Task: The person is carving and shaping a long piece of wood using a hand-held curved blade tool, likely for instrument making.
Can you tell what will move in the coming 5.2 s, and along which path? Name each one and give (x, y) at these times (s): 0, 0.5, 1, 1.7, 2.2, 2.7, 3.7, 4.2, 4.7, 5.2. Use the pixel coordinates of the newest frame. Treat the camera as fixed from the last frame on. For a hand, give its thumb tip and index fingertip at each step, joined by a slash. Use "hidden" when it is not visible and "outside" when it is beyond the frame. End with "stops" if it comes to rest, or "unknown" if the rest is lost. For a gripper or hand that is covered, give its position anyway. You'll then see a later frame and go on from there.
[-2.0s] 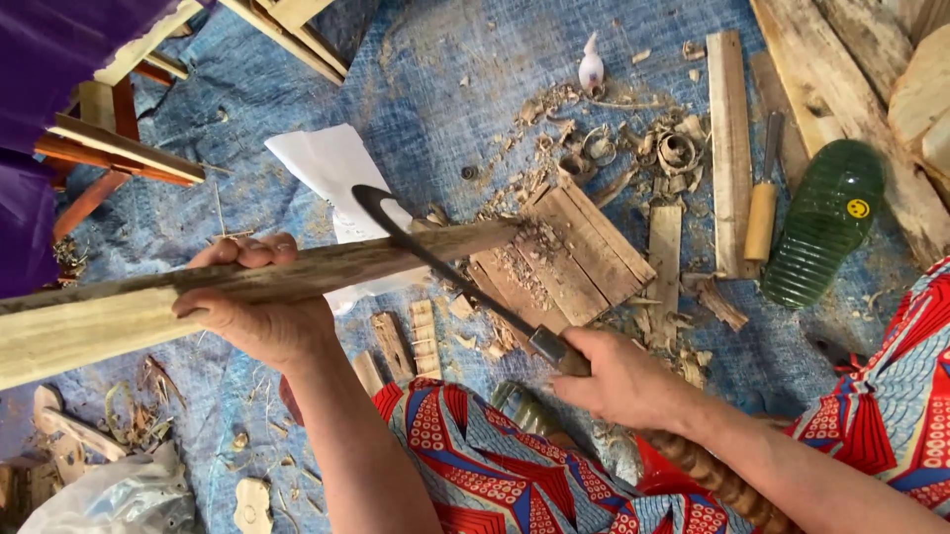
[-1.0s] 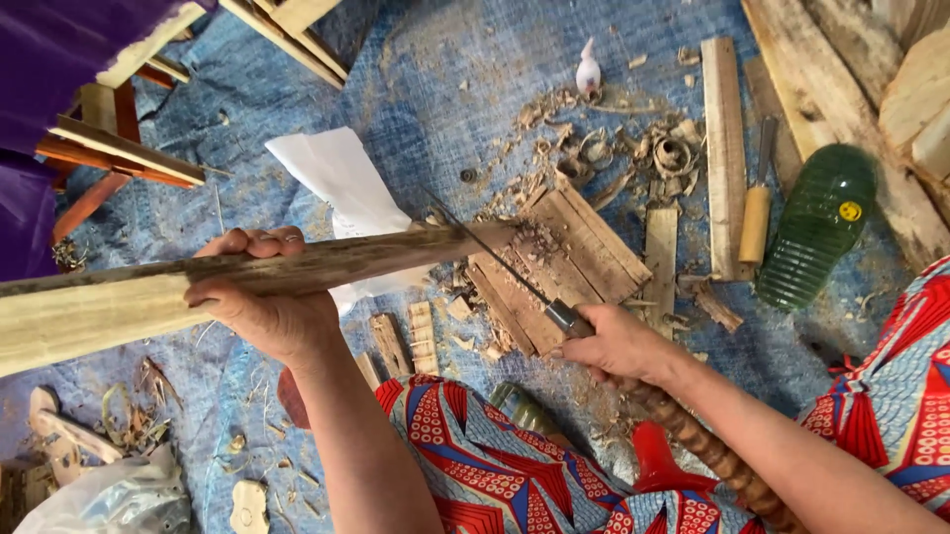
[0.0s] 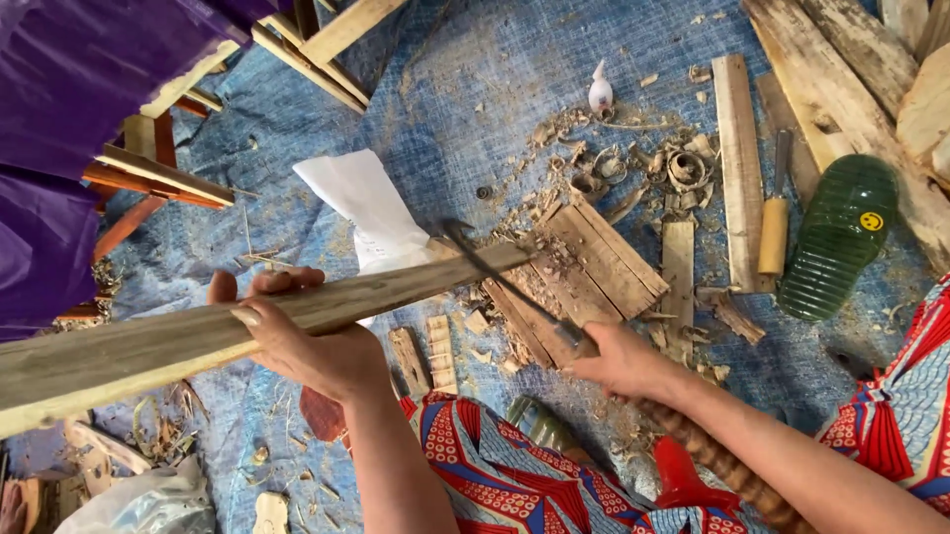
long wooden plank: (275, 320) (284, 317) (275, 322) (260, 333) (264, 328) (258, 328) (259, 328) (251, 330) (241, 333) (246, 322)
curved blade tool with ridged wooden handle: (572, 334) (553, 354) (539, 372) (570, 342) (555, 362) (555, 366) (551, 365) (549, 355) (543, 375) (552, 366)
left hand: (230, 301)/(241, 286) (234, 316)/(248, 290) (228, 327)/(257, 305) (244, 314)/(258, 300) (250, 305)/(271, 294) (260, 299)/(276, 291) (234, 314)/(254, 299) (249, 302)/(259, 294) (242, 306)/(262, 295) (256, 291)/(264, 285)
right hand: (577, 368)/(587, 363) (568, 384)/(574, 378) (552, 405)/(553, 395) (572, 379)/(585, 377) (559, 405)/(567, 399) (564, 404)/(567, 402) (556, 411)/(563, 406) (554, 398)/(564, 396) (550, 419)/(558, 414) (566, 400)/(573, 398)

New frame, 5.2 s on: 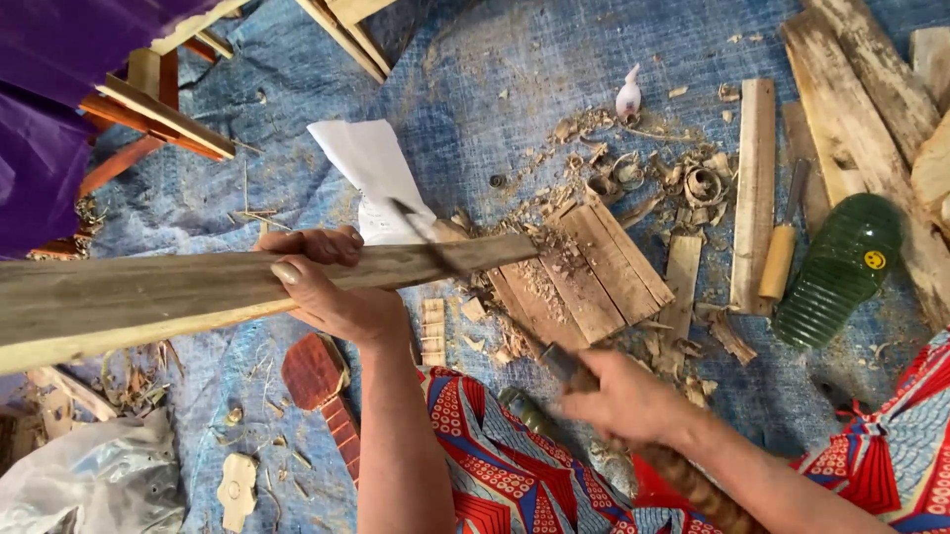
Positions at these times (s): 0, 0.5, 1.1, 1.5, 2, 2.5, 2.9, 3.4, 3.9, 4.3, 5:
long wooden plank: (270, 282) (282, 289) (286, 296) (286, 298) (288, 276) (277, 281) (270, 278) (241, 285) (233, 292) (203, 296) (260, 299)
curved blade tool with ridged wooden handle: (561, 362) (568, 356) (582, 348) (583, 348) (564, 354) (580, 331) (570, 340) (590, 324) (596, 323) (599, 316) (686, 319)
left hand: (283, 251)/(293, 246) (279, 259)/(288, 256) (269, 273)/(296, 262) (265, 273)/(294, 263) (250, 274)/(278, 252) (264, 259)/(280, 245) (272, 261)/(287, 248) (278, 259)/(286, 247) (283, 263)/(284, 247) (219, 278)/(226, 241) (166, 305)/(212, 249)
right hand: (573, 396)/(579, 395) (558, 390)/(571, 391) (579, 384)/(589, 386) (579, 383)/(592, 387) (567, 392)/(582, 390) (575, 372)/(587, 372) (563, 381)/(581, 381) (579, 355)/(594, 360) (587, 351)/(598, 349) (591, 339)/(604, 340) (633, 284)/(648, 257)

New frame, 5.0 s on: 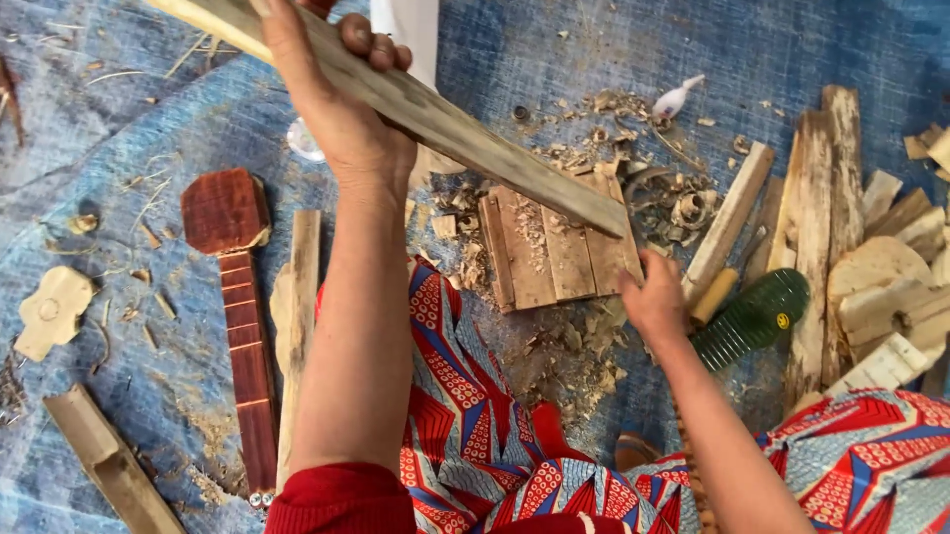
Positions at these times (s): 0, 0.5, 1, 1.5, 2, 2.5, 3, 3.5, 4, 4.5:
long wooden plank: (378, 92) (381, 92) (357, 65) (343, 41) (425, 68) (411, 82) (407, 86) (394, 82) (459, 83) (457, 92)
curved blade tool with ridged wooden handle: (661, 319) (663, 303) (665, 289) (669, 311) (619, 329) (634, 318) (629, 312) (617, 316) (622, 314) (599, 305)
left hand: (279, 23)/outside (304, 24)/(356, 38) (321, 23)/outside (331, 39)/(364, 12) (474, 11)/(425, 42) (448, 35)/(408, 66) (429, 30)/(391, 65) (416, 27)/(378, 57) (485, 5)/(460, 8) (451, 13)/(453, 56)
right hand: (630, 274)/(649, 256) (601, 261)/(624, 229) (658, 281)/(670, 271) (660, 314)/(643, 298) (593, 352)/(585, 339) (601, 340)/(604, 332) (600, 330)/(602, 323) (591, 332)/(594, 325) (590, 320)/(597, 316) (577, 313)/(580, 310)

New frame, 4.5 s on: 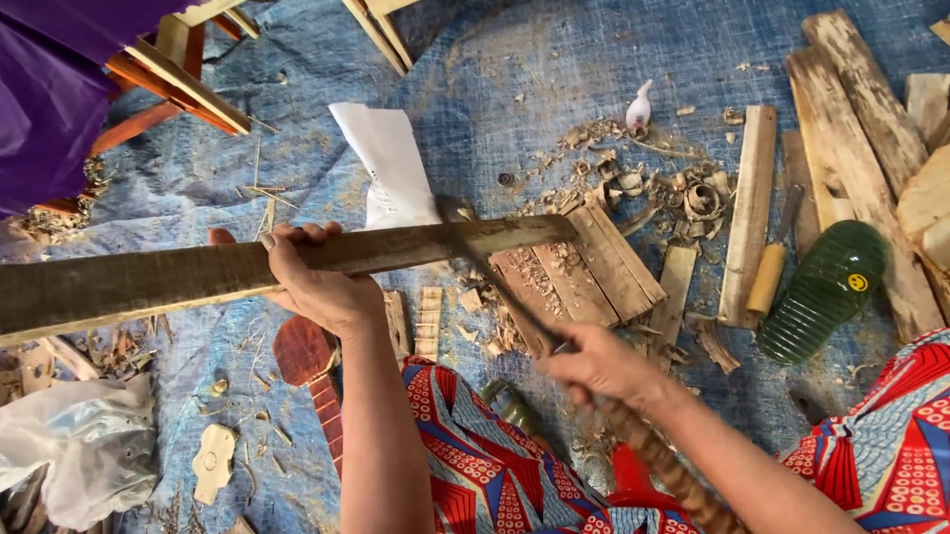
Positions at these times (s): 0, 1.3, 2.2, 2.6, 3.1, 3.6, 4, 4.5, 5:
long wooden plank: (289, 263) (389, 260) (534, 241) (524, 238) (575, 222) (604, 212) (595, 224) (690, 257) (640, 254)
curved blade tool with ridged wooden handle: (564, 349) (652, 353) stops
left hand: (255, 222)/(279, 240) (272, 260)/(292, 224) (369, 263)/(387, 212) (367, 296)/(404, 239) (391, 271)/(384, 217) (371, 276)/(357, 192) (336, 253)/(344, 219) (359, 241)/(363, 215) (377, 251)/(373, 229)
right hand: (549, 361)/(557, 355) (705, 263)/(666, 259) (863, 230)/(812, 239) (822, 171)/(768, 197) (826, 179)/(790, 181) (906, 171)/(848, 178) outside/(919, 167) outside outside/(943, 203)

